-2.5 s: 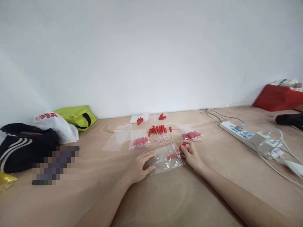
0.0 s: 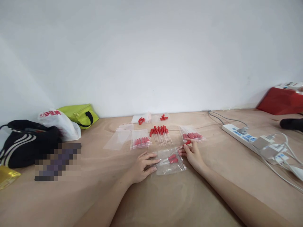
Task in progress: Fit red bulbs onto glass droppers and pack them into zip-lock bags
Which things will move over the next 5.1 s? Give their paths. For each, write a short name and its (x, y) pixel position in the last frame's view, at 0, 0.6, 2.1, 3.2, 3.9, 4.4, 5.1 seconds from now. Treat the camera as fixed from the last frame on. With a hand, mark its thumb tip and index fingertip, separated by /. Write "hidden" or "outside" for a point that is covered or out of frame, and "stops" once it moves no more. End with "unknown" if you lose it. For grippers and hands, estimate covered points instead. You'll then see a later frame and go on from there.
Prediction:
glass dropper with red bulb: (184, 146) (171, 156) hidden hidden hidden hidden hidden
glass dropper with red bulb: hidden hidden (175, 134) (186, 146) (174, 156) (168, 158) hidden
right hand: (184, 144)/(186, 140) (174, 153)/(174, 153) (178, 141)/(177, 137) (185, 144)/(187, 143) (177, 154)/(181, 153) (176, 151)/(175, 155) (177, 135)/(179, 126)

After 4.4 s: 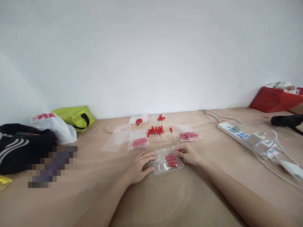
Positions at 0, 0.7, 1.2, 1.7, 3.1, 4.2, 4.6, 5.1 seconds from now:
clear zip-lock bag: (167, 161) (166, 161) (166, 161) (166, 161) (166, 159) (188, 133) stops
clear zip-lock bag: (114, 143) (114, 143) (114, 143) (114, 143) (114, 143) (124, 132) (165, 163) (164, 162)
glass dropper with red bulb: (172, 133) (175, 129) (184, 144) (172, 153) (166, 152) hidden hidden hidden
glass dropper with red bulb: hidden hidden hidden hidden (176, 134) (176, 134) (176, 132) (182, 141)
left hand: (154, 168)/(158, 159) (153, 168)/(157, 162) (153, 168)/(157, 162) (153, 168)/(156, 156) (151, 164)/(156, 157) (121, 144)/(123, 139) (155, 179)/(159, 163) (155, 176)/(159, 163)
right hand: (174, 151)/(173, 155) (175, 135)/(176, 127) (181, 144)/(187, 137) (175, 152)/(176, 150) (175, 148)/(176, 151) (179, 144)/(180, 144) (177, 138)/(174, 132) (179, 144)/(185, 130)

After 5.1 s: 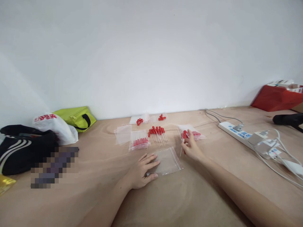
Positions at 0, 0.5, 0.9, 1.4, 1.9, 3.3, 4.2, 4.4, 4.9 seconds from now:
glass dropper with red bulb: (183, 141) (179, 149) (170, 159) (166, 163) (166, 164) (166, 164) hidden hidden hidden
glass dropper with red bulb: hidden hidden hidden hidden (165, 134) (181, 147) (165, 160) stops
left hand: (157, 176)/(160, 163) (157, 176)/(160, 159) (156, 176)/(159, 158) (157, 177)/(159, 162) (157, 178)/(159, 163) (152, 169)/(157, 155) (154, 173)/(157, 162) (154, 173)/(153, 166) (154, 174)/(152, 170)
right hand: (180, 144)/(186, 130) (181, 146)/(184, 143) (174, 159)/(177, 157) (175, 148)/(174, 150) (164, 135)/(165, 136) (179, 146)/(184, 140) (173, 155)/(173, 154) (175, 147)/(175, 147) (173, 135)/(173, 132)

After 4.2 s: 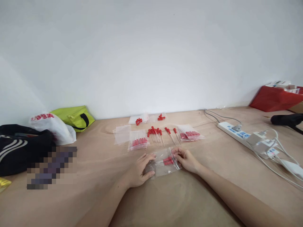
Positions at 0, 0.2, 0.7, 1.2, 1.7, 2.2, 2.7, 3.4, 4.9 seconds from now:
glass dropper with red bulb: (177, 134) (177, 134) (176, 132) (175, 131) (189, 146) (176, 152) (165, 157) hidden hidden
glass dropper with red bulb: (170, 135) (170, 135) (170, 135) (170, 135) (170, 135) (170, 135) (170, 135) (177, 129) (175, 154)
left hand: (153, 173)/(156, 162) (153, 173)/(152, 166) (153, 174)/(151, 170) (154, 172)/(154, 166) (154, 173)/(156, 163) (153, 174)/(156, 158) (153, 173)/(156, 161) (153, 174)/(154, 164) (153, 172)/(155, 160)
right hand: (172, 155)/(172, 154) (175, 147)/(175, 147) (172, 135)/(172, 132) (175, 135)/(175, 126) (187, 141)/(191, 135) (178, 149)/(180, 149) (176, 149)/(172, 151) (177, 136)/(177, 128) (174, 152)/(178, 152)

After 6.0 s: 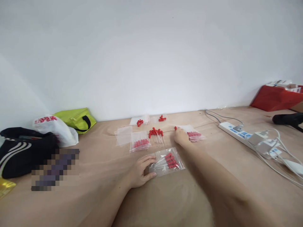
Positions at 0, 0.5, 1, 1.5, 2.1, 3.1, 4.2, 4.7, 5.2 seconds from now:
clear zip-lock bag: (167, 162) (167, 161) (167, 161) (167, 161) (166, 161) (165, 160) (173, 138) stops
clear zip-lock bag: (124, 136) (124, 136) (124, 136) (124, 136) (124, 136) (124, 136) (123, 136) (120, 141) (117, 161)
glass dropper with red bulb: (180, 133) (186, 135) (184, 143) (185, 145) (172, 152) (164, 156) hidden hidden hidden
left hand: (155, 174)/(158, 164) (155, 174)/(158, 164) (155, 173)/(158, 164) (156, 173)/(159, 162) (155, 173)/(157, 159) (155, 173)/(158, 160) (122, 139)/(114, 141) (110, 141)/(111, 142) (109, 164)/(108, 164)

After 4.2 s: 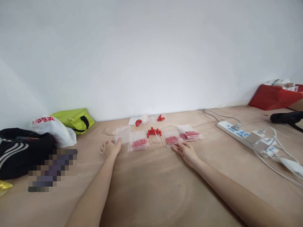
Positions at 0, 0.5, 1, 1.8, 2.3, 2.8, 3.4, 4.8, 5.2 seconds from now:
clear zip-lock bag: (122, 136) (119, 141) (116, 161) (135, 174) (157, 162) (157, 162) (159, 161) stops
glass dropper with red bulb: hidden hidden hidden (168, 135) (180, 146) (168, 158) (165, 163) (162, 168) (163, 167)
left hand: (120, 139)/(113, 141) (108, 141)/(109, 142) (108, 164)/(106, 164) (143, 185)/(146, 169) (162, 171)/(164, 159) (158, 170)/(162, 159) (153, 172)/(158, 161) (151, 175)/(150, 173) (152, 175)/(155, 166)
right hand: (177, 141)/(181, 144) (176, 146)/(179, 144) (170, 146)/(169, 147) (165, 140)/(171, 127) (176, 147)/(184, 137) (174, 157)/(175, 156) (172, 163)/(172, 162) unknown

